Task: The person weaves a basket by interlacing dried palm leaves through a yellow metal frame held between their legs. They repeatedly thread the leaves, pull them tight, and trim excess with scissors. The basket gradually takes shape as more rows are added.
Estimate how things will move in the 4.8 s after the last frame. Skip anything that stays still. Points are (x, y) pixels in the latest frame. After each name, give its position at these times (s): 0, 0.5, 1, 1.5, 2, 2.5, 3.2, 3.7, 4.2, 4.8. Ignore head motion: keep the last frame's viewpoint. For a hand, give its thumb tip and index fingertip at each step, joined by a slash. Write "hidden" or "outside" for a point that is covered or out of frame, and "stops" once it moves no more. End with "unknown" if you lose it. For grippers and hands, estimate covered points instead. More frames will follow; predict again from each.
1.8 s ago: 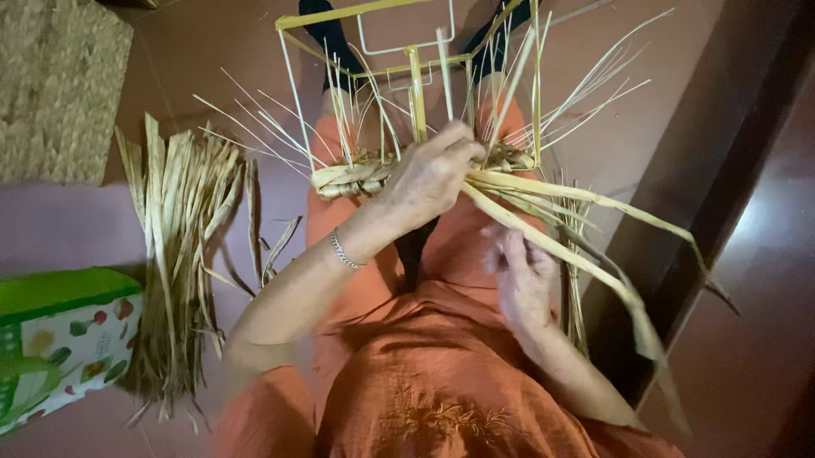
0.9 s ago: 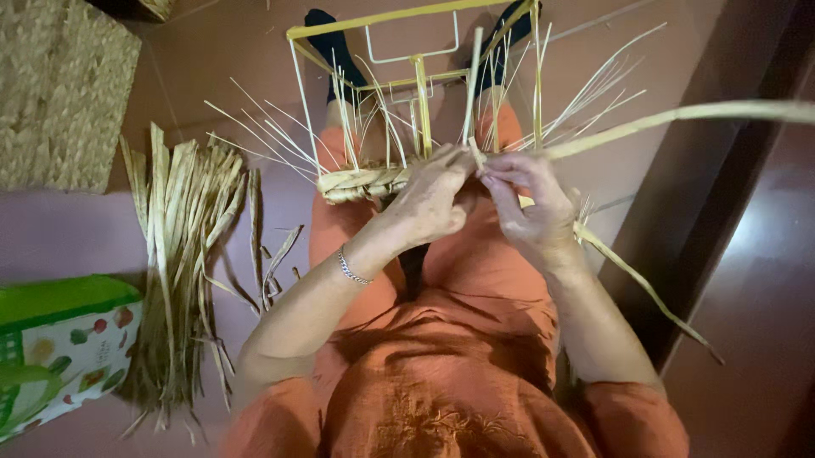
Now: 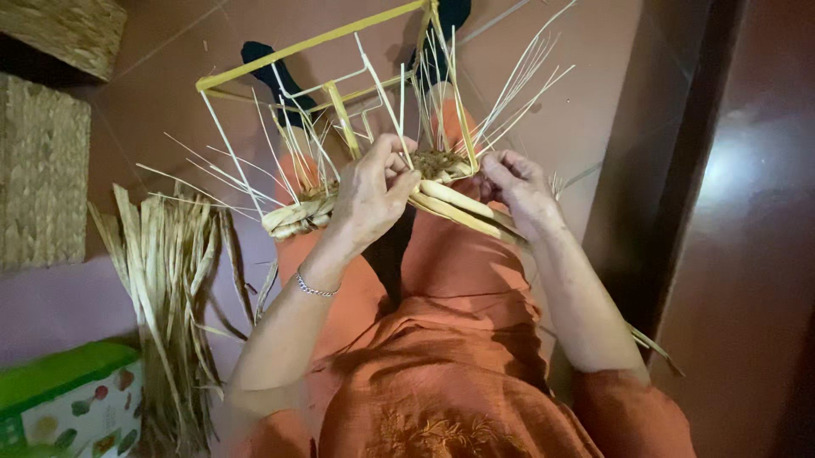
long pale dried leaf strip: (490, 214) (480, 213) (576, 254) (587, 210) (589, 226) (515, 203) (553, 208) (564, 188) (572, 188) (581, 184)
dried leaf strands with dark tip: (478, 225) (474, 226) (455, 226) (475, 223) (485, 240) (480, 240) (470, 243) (473, 241) (481, 236) (484, 242)
left hand: (416, 173)/(412, 148) (417, 175)/(412, 153) (422, 187)/(417, 163) (416, 174)/(415, 160) (419, 187)/(411, 164) (424, 188)/(417, 184) (424, 224)/(422, 216) (432, 204)/(425, 199) (424, 191)/(401, 124) (444, 187)/(434, 171)
right hand: (490, 158)/(482, 163) (486, 165)/(485, 160) (478, 176)/(485, 184) (444, 133)/(447, 130) (442, 114)/(441, 103) (457, 83)/(461, 76) (482, 171)/(485, 176) (477, 156)/(481, 160) (445, 140)/(446, 143) (443, 136)/(448, 135)

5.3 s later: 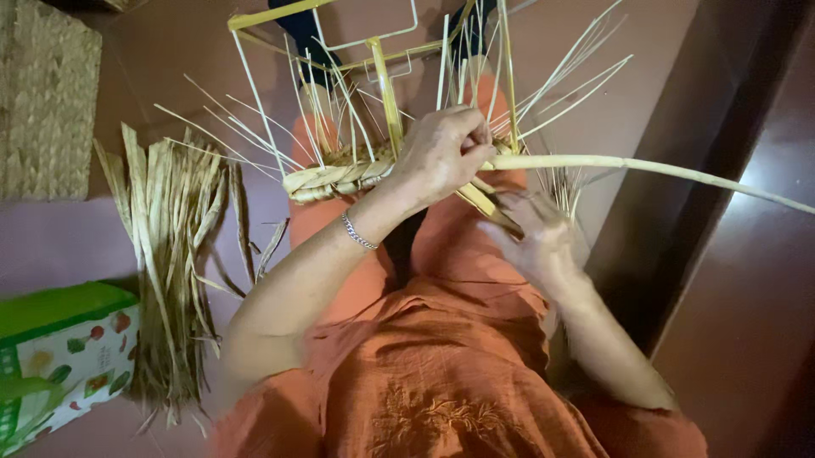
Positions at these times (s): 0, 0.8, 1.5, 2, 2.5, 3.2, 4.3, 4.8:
long pale dried leaf strip: (630, 163) (630, 166) (693, 157) (535, 180) (606, 200) (691, 217) (614, 215) (623, 233)
dried leaf strands with dark tip: (503, 219) (517, 220) (605, 132) (616, 116) (610, 128) (619, 143) (613, 180) (622, 183)
left hand: (490, 150)/(478, 144) (492, 154)/(481, 148) (475, 177)/(488, 132) (474, 174)/(496, 159) (479, 164)/(466, 159) (478, 156)/(471, 158) (483, 124)/(473, 123) (481, 129)/(474, 129)
right hand: (484, 224)/(501, 198) (516, 234)/(514, 213) (537, 127)/(551, 114) (553, 123)/(535, 110) (531, 139)/(535, 138) (500, 148)/(523, 136) (520, 210)/(514, 201) (547, 188)/(545, 174)

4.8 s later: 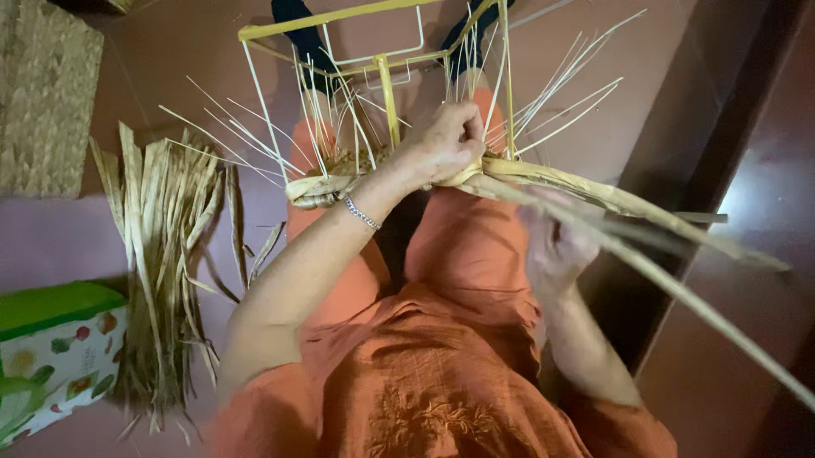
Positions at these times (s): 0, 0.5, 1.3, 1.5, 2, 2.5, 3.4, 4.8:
long pale dried leaf strip: (611, 244) (621, 95) (505, 35) (487, 25) (521, 58) (527, 92) (591, 196) (578, 127)
dried leaf strands with dark tip: (611, 197) (594, 212) (619, 224) (621, 231) (530, 209) (514, 240) (527, 239) (527, 239)
left hand: (477, 141)/(471, 140) (454, 129)/(444, 116) (484, 126)/(482, 111) (483, 148)/(486, 145) (445, 200)/(445, 165) (468, 191)/(486, 166) (390, 191)/(388, 169) (447, 146)/(444, 143)
right hand: (540, 199)/(539, 186) (533, 128)/(529, 144) (510, 125)/(503, 115) (507, 128)/(494, 94) (544, 141)/(538, 123) (564, 163)/(548, 177) (627, 189)/(614, 185) (477, 201)/(479, 172)

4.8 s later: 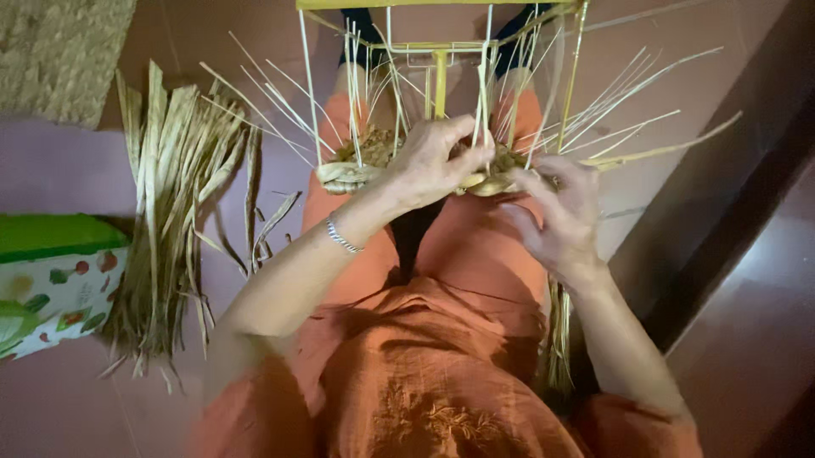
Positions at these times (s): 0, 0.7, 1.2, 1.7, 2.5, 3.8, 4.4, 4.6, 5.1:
yellow wire basket frame with woven base: (439, 102) (436, 108) (436, 105) (430, 103) (425, 105) (361, 29) (287, 32) (293, 13) (403, 99)
long pale dried leaf strip: (637, 155) (663, 212) (665, 241) (660, 244) (683, 231) (410, 124) (315, 119) (328, 109) (425, 191)
dried leaf strands with dark tip: (553, 257) (553, 257) (553, 257) (553, 257) (560, 217) (436, 104) (325, 63) (327, 37) (427, 147)
left hand: (495, 149)/(492, 145) (487, 176)/(488, 150) (497, 167)/(494, 146) (453, 150)/(432, 89) (540, 165)/(529, 172) (301, 12)/(286, 18) (118, 66)/(119, 77) (133, 88)/(141, 93) (296, 178)/(295, 183)
right hand: (513, 210)/(522, 182) (559, 175)/(569, 171) (561, 177)/(574, 179) (571, 183)/(577, 173) (555, 230)/(571, 212) (492, 159)/(480, 169) (416, 42)/(431, 24) outside (537, 71)/(531, 70)

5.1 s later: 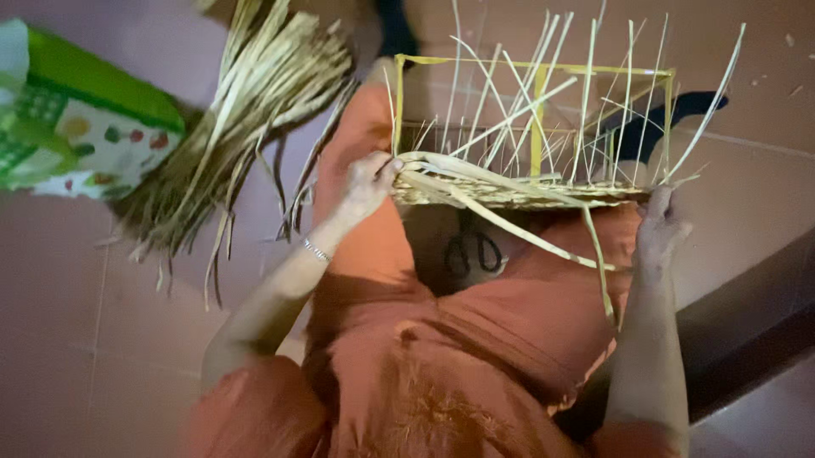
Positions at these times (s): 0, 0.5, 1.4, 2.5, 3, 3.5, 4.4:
yellow wire basket frame with woven base: (535, 137) (535, 136) (532, 159) (532, 157) (535, 156) stops
long pale dried leaf strip: (509, 226) (504, 233) (440, 238) (445, 249) (459, 262) (469, 267) (541, 278)
dried leaf strands with dark tip: (535, 191) (522, 197) (521, 178) (495, 259) (520, 231) (527, 227) (570, 232)
left hand: (399, 158)/(393, 162) (417, 184)/(428, 158) (438, 189)/(426, 180) (425, 199)/(421, 194) (422, 186)/(427, 183) (439, 176)/(431, 148) (433, 205)/(459, 192)
right hand: (667, 173)/(658, 167) (563, 220)/(567, 210) (439, 220)/(441, 209) (448, 226)/(470, 214) (457, 193)/(481, 194) (475, 211)/(486, 208) (468, 232)/(492, 205)

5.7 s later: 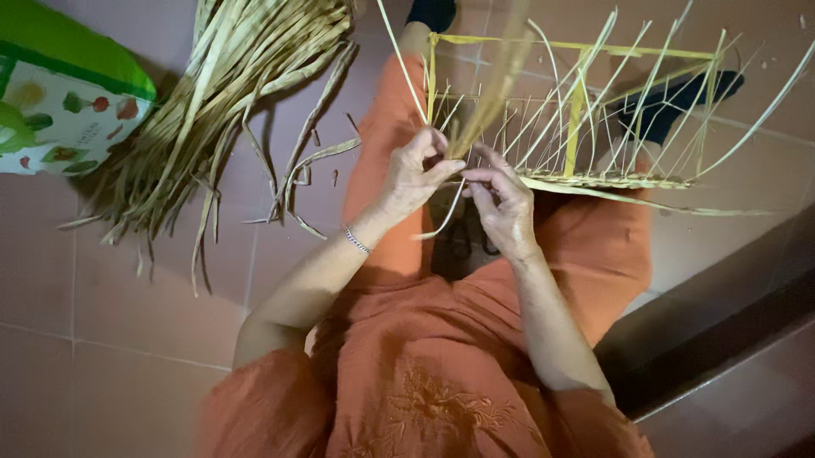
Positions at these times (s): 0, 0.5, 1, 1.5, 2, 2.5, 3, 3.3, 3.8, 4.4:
long pale dried leaf strip: (490, 95) (614, 138) (577, 99) (552, 114) (596, 188) (510, 185) (493, 238) (507, 231) (514, 235) (523, 237)
dried leaf strands with dark tip: (611, 197) (600, 207) (610, 212) (574, 242) (557, 263) (532, 241) (507, 218) (550, 215) (566, 216) (575, 215)
left hand: (461, 162)/(448, 149) (470, 185)/(468, 145) (462, 181)/(456, 181) (453, 150)/(455, 144) (461, 152)/(460, 150) (463, 155)/(466, 106) (462, 158)/(471, 147) (466, 163)/(473, 148) (469, 148)/(474, 147) (482, 158)/(489, 152)
right hand: (475, 185)/(468, 176) (485, 186)/(497, 176) (489, 167)/(520, 162) (492, 172)/(497, 186) (498, 189)/(514, 180) (526, 200)/(538, 175) (523, 237)/(524, 231) (560, 187)/(554, 168) (572, 153)/(569, 158) (464, 258)/(460, 249)

